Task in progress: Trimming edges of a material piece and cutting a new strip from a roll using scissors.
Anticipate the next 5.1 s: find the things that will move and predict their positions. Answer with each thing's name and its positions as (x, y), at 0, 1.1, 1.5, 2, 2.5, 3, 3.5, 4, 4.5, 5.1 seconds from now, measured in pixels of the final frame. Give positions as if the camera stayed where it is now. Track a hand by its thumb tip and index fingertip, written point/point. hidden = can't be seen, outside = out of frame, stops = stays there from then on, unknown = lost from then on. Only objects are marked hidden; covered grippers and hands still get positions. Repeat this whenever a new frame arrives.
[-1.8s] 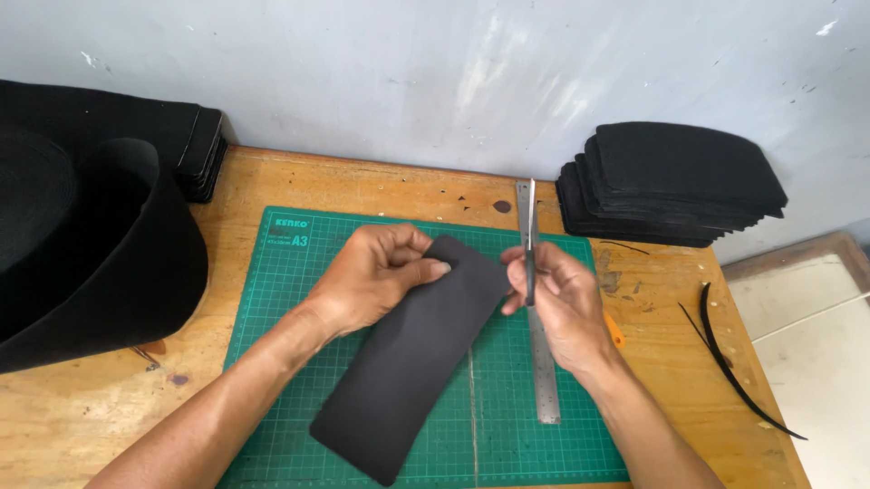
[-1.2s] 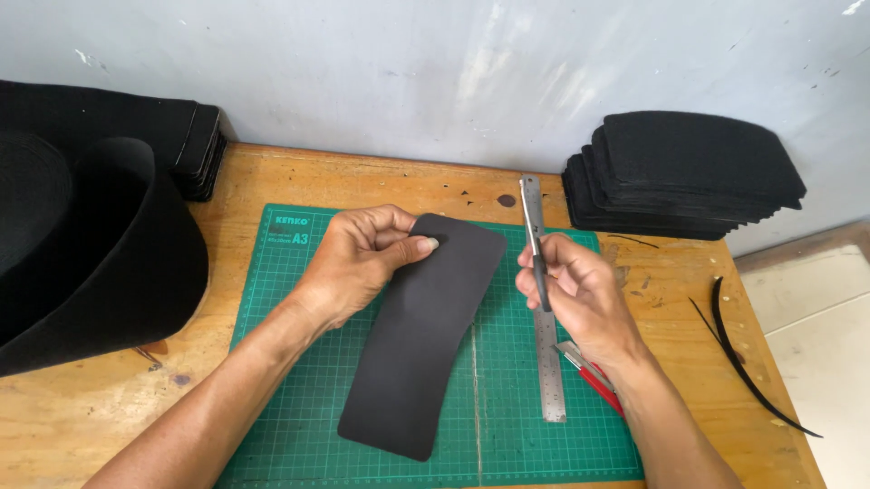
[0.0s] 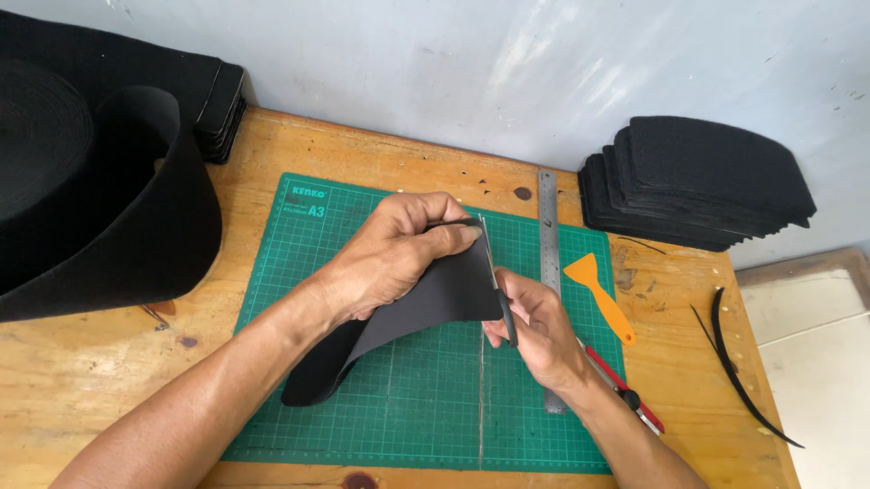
black fabric piece with rounded corners: (415, 302) (405, 314) (403, 315) (399, 313) (393, 311) (387, 308) (375, 307) (403, 314) (417, 293) (414, 288)
black-handled scissors: (498, 285) (494, 285) (492, 284) (490, 286) (488, 286) (483, 292) (508, 266) (492, 308) (489, 294) (487, 286)
left hand: (467, 232)/(470, 240) (467, 241)/(475, 246) (467, 242)/(478, 249) (469, 242)/(474, 251) (464, 241)/(471, 251) (457, 246)/(471, 248) (451, 239)/(460, 245) (447, 212)/(461, 189) (417, 178)/(420, 181) (394, 160)/(403, 172)
right hand: (483, 314)/(489, 324) (483, 306)/(489, 328) (484, 303)/(489, 329) (478, 307)/(487, 332) (477, 309)/(484, 334) (474, 314)/(484, 342) (489, 287)/(501, 304) (490, 324)/(501, 303) (496, 315)/(510, 296) (498, 323)/(500, 320)

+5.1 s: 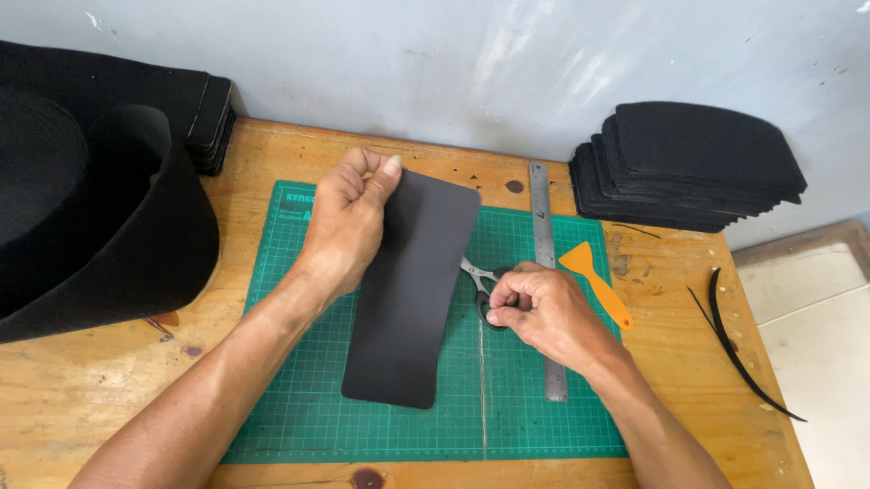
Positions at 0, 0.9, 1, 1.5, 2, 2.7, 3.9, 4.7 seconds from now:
black fabric piece with rounded corners: (411, 288) (317, 241) (319, 251) (385, 321) (470, 268) (467, 182) (551, 217) (727, 137)
black-handled scissors: (483, 283) (554, 243) (543, 252) (483, 304) stops
left hand: (383, 164)/(393, 176) (334, 130)/(344, 148) (335, 130)/(345, 149) (419, 203)/(421, 216) (437, 301)/(439, 273) (344, 186)/(371, 177) (439, 210)/(436, 200) (648, 122)/(628, 118)
right hand: (496, 318)/(497, 315) (553, 260)/(572, 247) (542, 270)/(559, 256) (489, 315)/(490, 289) (565, 241)/(560, 231) (592, 216)/(564, 223) (657, 219)/(666, 211) (811, 150)/(818, 137)

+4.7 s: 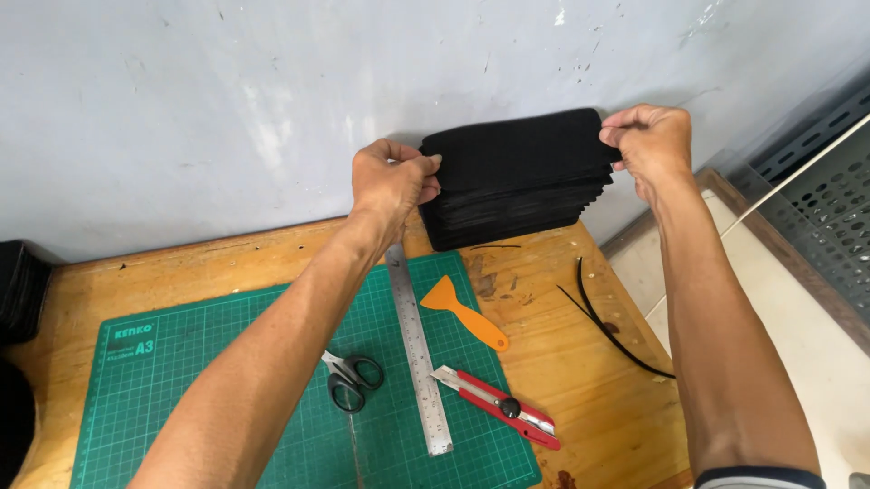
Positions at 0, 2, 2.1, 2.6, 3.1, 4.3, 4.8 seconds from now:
black fabric piece with rounded corners: (517, 149) (346, 248) stops
roll of black fabric: (11, 414) (11, 414) outside outside outside outside outside
red utility knife: (498, 405) (498, 405) (498, 405) (503, 346) (528, 353) stops
left hand: (436, 159)/(422, 159) outside outside (116, 453)/(132, 436) outside outside outside
right hand: (606, 134)/(607, 121) (578, 376)/(582, 339) (534, 403)/(538, 360) (524, 362)/(522, 329) (285, 476)/(270, 431) (451, 438)/(428, 427) (458, 416)/(442, 408)

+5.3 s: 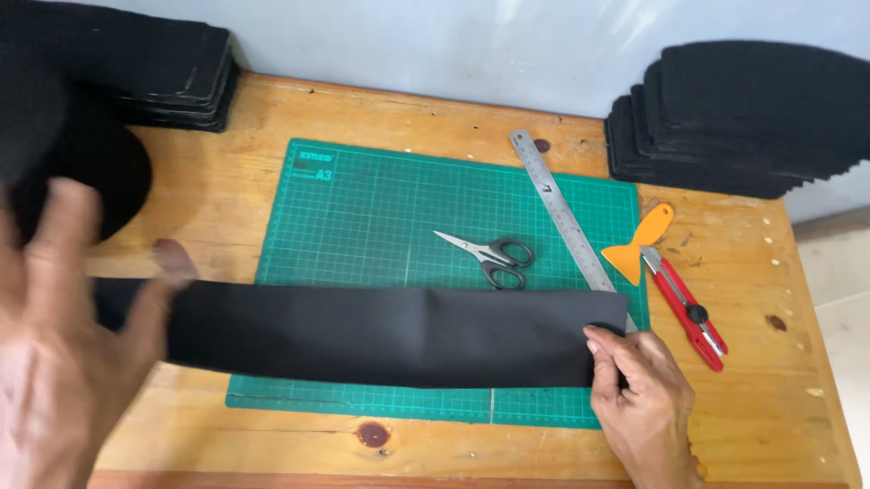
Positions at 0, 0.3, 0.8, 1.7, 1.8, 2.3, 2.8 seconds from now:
roll of black fabric: (61, 156) (361, 336) (373, 323) (355, 320) (358, 319) (382, 302) (398, 308)
left hand: (171, 255)/(71, 182) (329, 377)/(333, 303) (324, 352)/(335, 280) (462, 392)/(502, 332) (461, 389)/(502, 330) (460, 374)/(498, 326) (527, 381)/(557, 328)
right hand: (601, 341)/(587, 328) (599, 343)/(588, 332) (589, 345)/(589, 329) (603, 342)/(608, 321) (602, 341)/(607, 320) (617, 331)/(613, 312) (610, 344)/(609, 318)

